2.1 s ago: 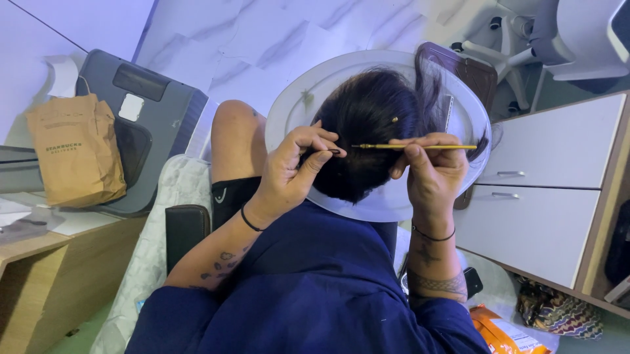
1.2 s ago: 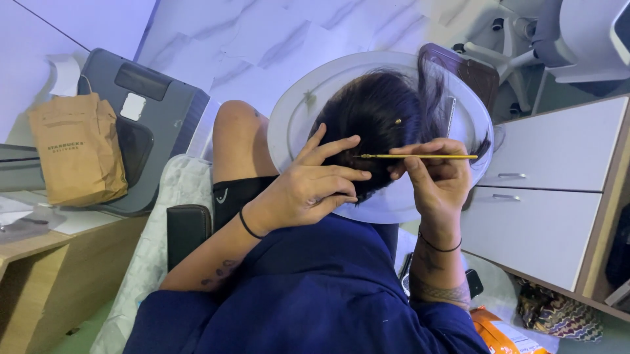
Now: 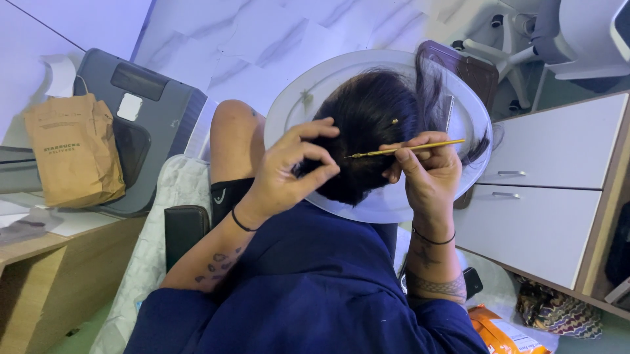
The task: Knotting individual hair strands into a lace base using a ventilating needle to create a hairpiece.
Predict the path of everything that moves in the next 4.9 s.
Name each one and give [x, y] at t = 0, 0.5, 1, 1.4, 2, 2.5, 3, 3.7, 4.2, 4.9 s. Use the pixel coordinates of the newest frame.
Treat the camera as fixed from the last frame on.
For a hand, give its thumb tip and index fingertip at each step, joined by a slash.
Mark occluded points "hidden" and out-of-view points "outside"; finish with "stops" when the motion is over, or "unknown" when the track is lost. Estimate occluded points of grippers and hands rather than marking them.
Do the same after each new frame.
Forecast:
yellow ventilating needle: [407, 148] [406, 149] [409, 155] [417, 148] [476, 101] [417, 154] [416, 155] [408, 149] [408, 150] [411, 154]
left hand: [338, 170]/[333, 167] [329, 156]/[326, 158] [333, 156]/[331, 157] [329, 156]/[327, 158] [351, 196]/[342, 193] [355, 198]/[348, 196] [354, 197]/[347, 196] [341, 172]/[334, 166] [331, 155]/[328, 155] [334, 154]/[333, 156]
right hand: [401, 149]/[414, 143] [402, 150]/[416, 144] [404, 157]/[420, 152] [414, 146]/[426, 145] [481, 96]/[484, 102] [415, 154]/[430, 147] [410, 155]/[428, 149] [402, 153]/[417, 143] [402, 151]/[416, 143] [406, 156]/[421, 152]

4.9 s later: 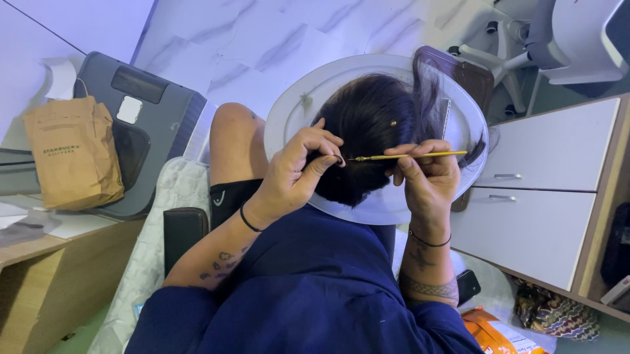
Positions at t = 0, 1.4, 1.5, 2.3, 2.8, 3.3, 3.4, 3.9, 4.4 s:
yellow ventilating needle: [408, 155] [487, 124] [465, 141] [412, 162] [407, 148] [405, 151] [405, 151] [406, 152] [411, 155]
left hand: [334, 154]/[332, 157] [360, 198]/[352, 195] [361, 198]/[354, 195] [360, 199]/[352, 197] [361, 197]/[353, 195] [339, 158]/[334, 153] [341, 162]/[336, 157] [335, 155]/[332, 156] [339, 157]/[337, 159]
right hand: [404, 158]/[419, 153] [492, 124]/[491, 124] [471, 139]/[470, 138] [408, 162]/[424, 160] [404, 148]/[415, 143] [400, 153]/[413, 145] [400, 153]/[413, 145] [401, 153]/[416, 146] [406, 155]/[420, 151]

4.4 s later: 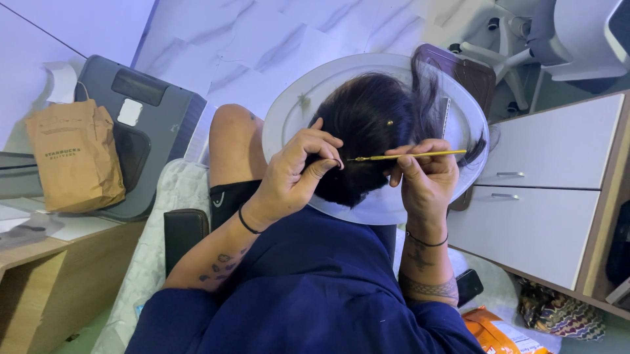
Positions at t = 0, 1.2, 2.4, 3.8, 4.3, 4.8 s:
yellow ventilating needle: [408, 155] [437, 121] [412, 164] [406, 155] [407, 161] [410, 162]
left hand: [334, 158]/[333, 161] [337, 162]/[334, 162] [354, 194]/[352, 198] [334, 160]/[333, 161] stops
right hand: [404, 155]/[418, 150] [436, 118]/[449, 120] [407, 164]/[422, 164] [402, 156]/[419, 151] [402, 160]/[419, 156] [413, 160]/[423, 161]

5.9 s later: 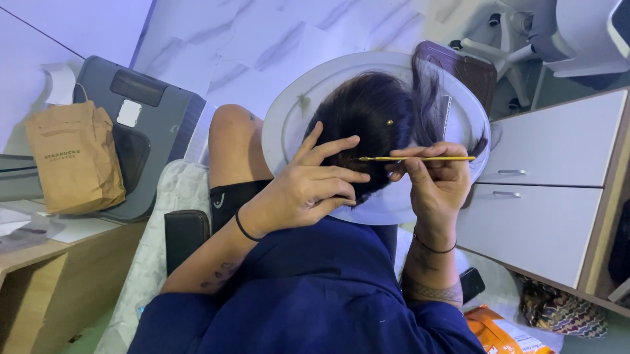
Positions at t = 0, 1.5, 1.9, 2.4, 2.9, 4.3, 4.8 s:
yellow ventilating needle: [414, 158] [405, 152] [405, 153] [411, 152] [409, 161] [434, 144] [418, 172]
left hand: [359, 202]/[353, 200] [336, 169]/[331, 162] [331, 164]/[329, 164] [334, 164]/[332, 165] [334, 162]/[331, 163] [339, 186]/[333, 184] [349, 198]/[349, 204]
right hand: [413, 160]/[430, 155] [399, 154]/[414, 145] [400, 155]/[414, 147] [408, 152]/[425, 146] [405, 161]/[421, 158] [433, 144]/[443, 149] [419, 172]/[431, 169]

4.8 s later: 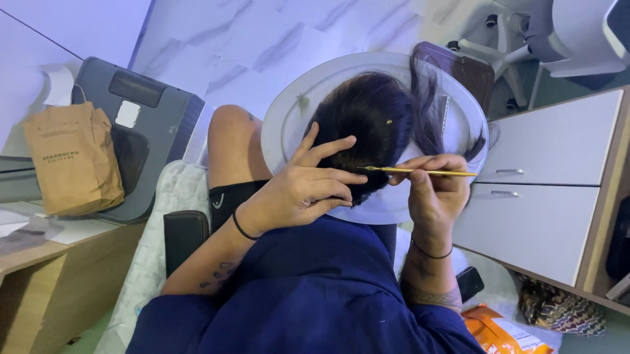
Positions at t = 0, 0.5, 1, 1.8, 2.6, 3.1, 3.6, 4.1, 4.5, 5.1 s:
yellow ventilating needle: [417, 171] [407, 170] [408, 157] [405, 154] [405, 162] [409, 160] [426, 126] [425, 162] [410, 166] [406, 156]
left hand: [349, 196]/[349, 202] [348, 196]/[347, 202] [349, 196]/[348, 203] [335, 159]/[330, 156] [331, 159]/[330, 162] [332, 160]/[330, 162] [332, 167]/[328, 169] [357, 200]/[350, 198] stops
right hand: [418, 170]/[431, 168] [401, 170]/[419, 171] [405, 157]/[417, 156] [396, 155]/[411, 148] [399, 162]/[413, 159] [406, 158]/[416, 157] [424, 121]/[435, 124] [434, 157]/[438, 158] [403, 167]/[420, 164] [403, 155]/[414, 152]

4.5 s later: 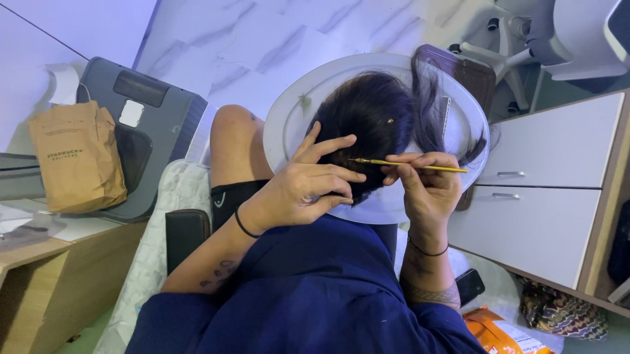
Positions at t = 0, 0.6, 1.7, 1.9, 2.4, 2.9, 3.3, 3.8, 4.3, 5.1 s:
yellow ventilating needle: [409, 165] [406, 156] [404, 159] [408, 156] [407, 164] [407, 159] [433, 131] [430, 166] [409, 169] [405, 159]
left hand: [357, 201]/[349, 199] [356, 201]/[350, 198] [327, 155]/[325, 158] [331, 155]/[328, 157] [332, 155]/[330, 157] [336, 158]/[334, 159] [336, 162]/[332, 162] [356, 200]/[350, 198] [354, 204]/[348, 201] [354, 204]/[348, 202]
right hand: [403, 166]/[420, 164] [403, 154]/[414, 151] [396, 160]/[411, 154] [401, 157]/[418, 153] [402, 163]/[417, 162] [405, 159]/[414, 158] [432, 127]/[440, 129] [435, 162]/[436, 163] [404, 170]/[420, 167] [401, 159]/[413, 155]

